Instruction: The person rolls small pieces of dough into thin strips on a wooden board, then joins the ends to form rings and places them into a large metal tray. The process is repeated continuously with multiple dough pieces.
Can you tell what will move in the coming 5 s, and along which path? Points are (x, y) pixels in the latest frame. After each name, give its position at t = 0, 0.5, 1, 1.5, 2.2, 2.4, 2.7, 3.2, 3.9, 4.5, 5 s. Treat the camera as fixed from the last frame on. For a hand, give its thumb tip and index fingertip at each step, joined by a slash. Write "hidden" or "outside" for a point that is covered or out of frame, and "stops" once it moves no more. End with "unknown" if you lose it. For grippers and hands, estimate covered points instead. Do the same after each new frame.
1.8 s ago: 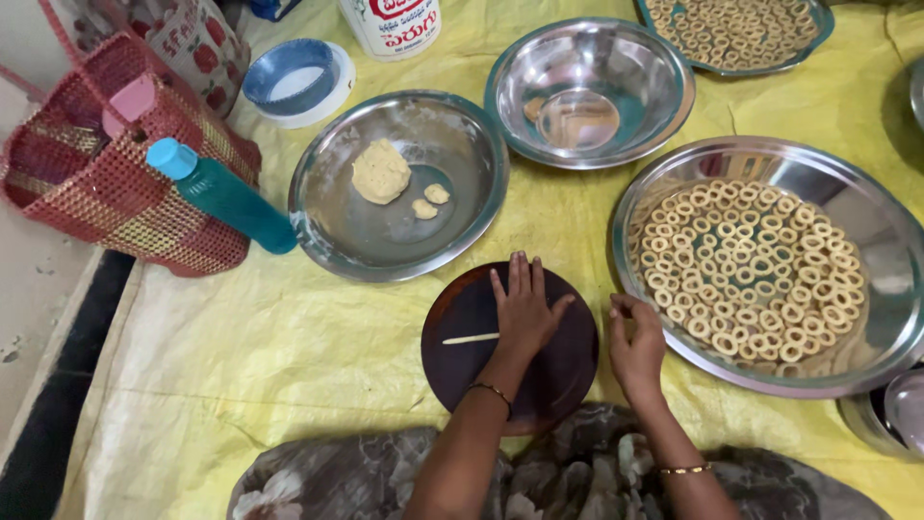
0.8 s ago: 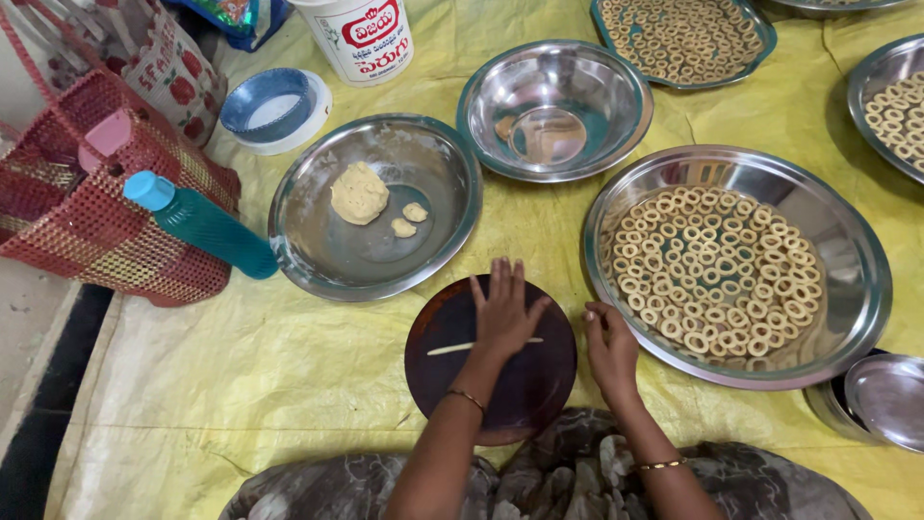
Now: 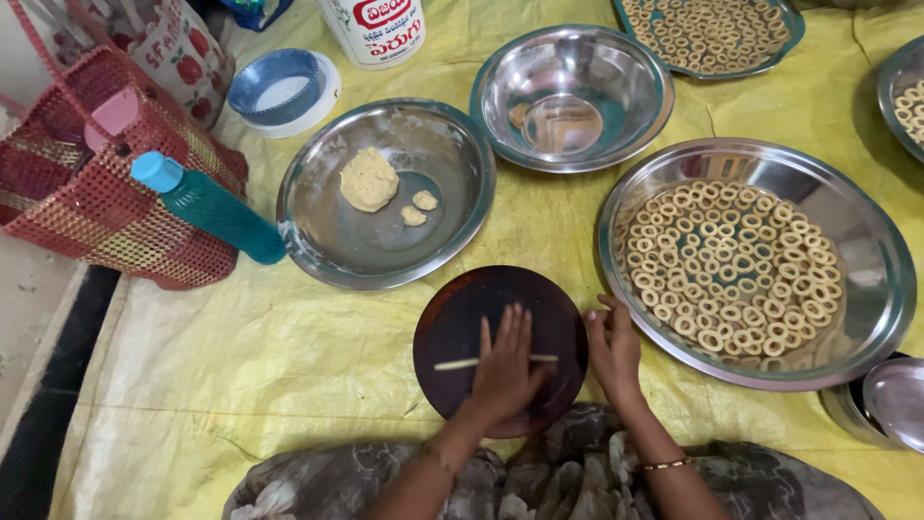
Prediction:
thin dough strip: (491, 360) (498, 356) (499, 363) (505, 355) (502, 330) (502, 328) (504, 368) (503, 339) (489, 379) (492, 374) (492, 364)
left hand: (552, 366)/(522, 312) (537, 363)/(513, 310) (494, 366)/(474, 314) (501, 357)/(484, 304) (491, 305)/(469, 262) (496, 308)/(477, 263) (513, 405)/(500, 340) (521, 303)/(495, 261) (564, 387)/(539, 329) (576, 389)/(553, 328) (586, 342)/(555, 291)
right hand: (593, 314)/(603, 299) (594, 315)/(603, 299) (589, 317)/(601, 299) (586, 319)/(595, 302) (585, 319)/(590, 304) (585, 316)/(588, 303) (584, 318)/(588, 304) (589, 318)/(591, 305) (600, 312)/(602, 298) (615, 304)/(614, 292) (624, 303)/(623, 291)

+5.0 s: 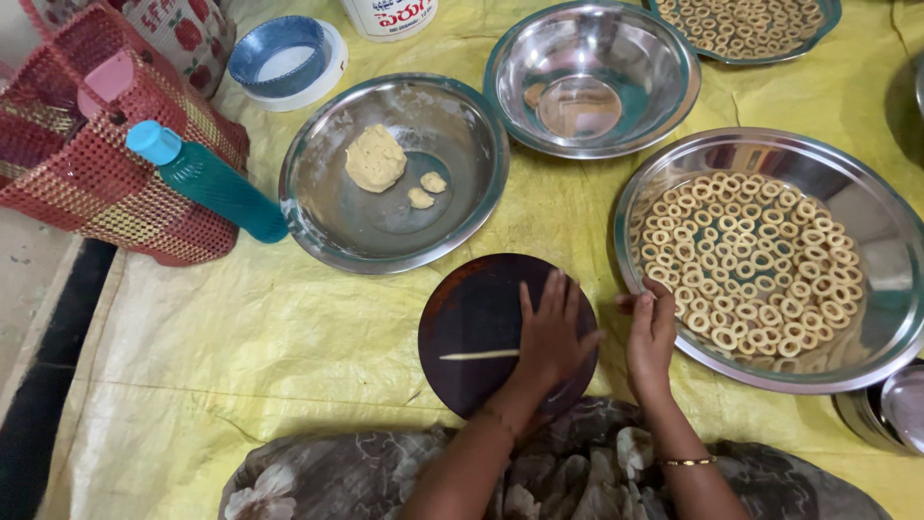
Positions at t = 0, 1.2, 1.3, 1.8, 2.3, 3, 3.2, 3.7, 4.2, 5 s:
thin dough strip: (502, 352) (503, 348) (507, 361) (509, 335) (519, 369) (523, 360) (525, 370) (521, 335) (521, 357) (514, 361)
left hand: (601, 333)/(570, 279) (593, 347)/(571, 293) (595, 375)/(575, 318) (572, 305)/(548, 257) (564, 390)/(547, 332) (544, 369)/(526, 311) (544, 388)/(528, 327) (512, 316)/(492, 269) (512, 351)/(491, 299) (462, 345)/(430, 304)
right hand: (645, 294)/(643, 282) (641, 296)/(634, 284) (639, 296)/(632, 284) (643, 299)/(639, 285) (633, 300)/(633, 284) (627, 303)/(629, 288) (627, 303)/(628, 288) (628, 303)/(626, 288) (623, 304)/(624, 289) (588, 320)/(591, 312)

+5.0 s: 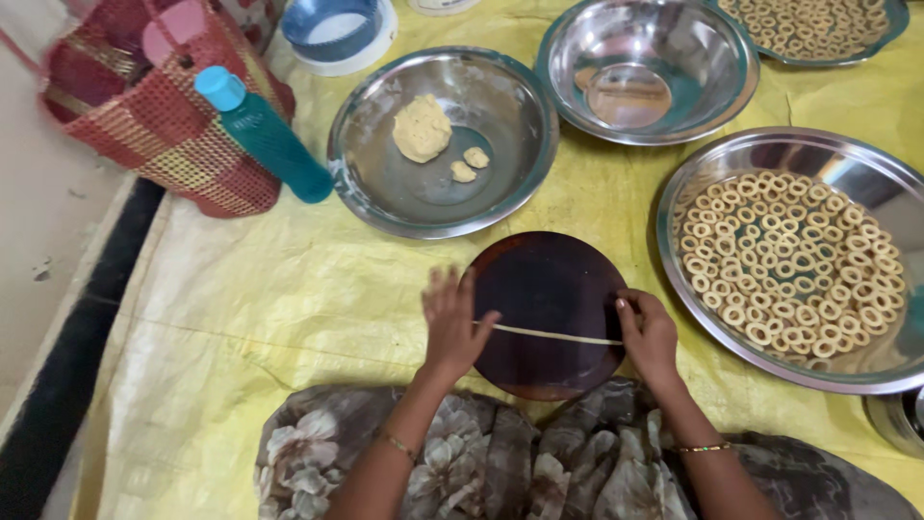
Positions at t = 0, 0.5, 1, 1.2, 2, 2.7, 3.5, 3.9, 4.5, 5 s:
thin dough strip: (546, 334) (546, 337) (552, 338) (546, 335) (549, 341) (564, 345) (542, 355) (542, 356) (543, 356) (541, 363)
left hand: (496, 315)/(468, 273) (487, 335)/(488, 310) (490, 329)/(488, 321) (487, 327)/(486, 312) (565, 351)/(567, 334) (569, 343)/(571, 330) (564, 333)/(570, 337) (567, 336)/(572, 340) (562, 336)/(567, 347) (563, 341)/(565, 351)
right hand: (621, 302)/(624, 295) (614, 353)/(617, 330) (615, 350)/(620, 341) (612, 346)/(617, 335) (595, 352)/(593, 340) (605, 342)/(604, 330) (585, 352)/(580, 340) (573, 348)/(590, 313) (571, 350)/(589, 321) (572, 346)/(562, 337)

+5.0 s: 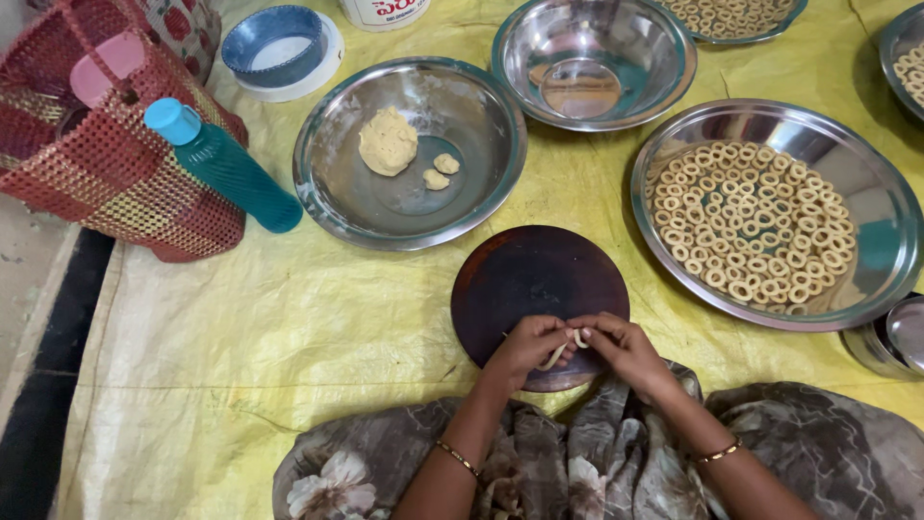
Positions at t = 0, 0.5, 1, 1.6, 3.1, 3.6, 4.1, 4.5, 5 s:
thin dough strip: (554, 355) (537, 363) (556, 332) (559, 323) (564, 331) (556, 326) (550, 323) (550, 322) (551, 332)
small dough ring: (580, 338) (579, 344) (582, 336) (575, 339) (570, 351) (571, 348) (671, 271) (759, 283) (753, 291)
left hand: (571, 329)/(574, 339) (560, 329)/(559, 336) (575, 328)/(569, 314) (570, 336)/(569, 331) (562, 342)/(568, 347) (558, 343)/(566, 348) (549, 343)/(553, 334) (553, 344)/(552, 330) (547, 346)/(546, 335)
right hand: (583, 332)/(570, 325) (579, 333)/(569, 334) (590, 329)/(589, 304) (594, 329)/(592, 309) (589, 343)/(581, 332) (575, 348)/(571, 340) (674, 280)/(678, 266) (757, 285)/(766, 275) (753, 293)/(759, 284)

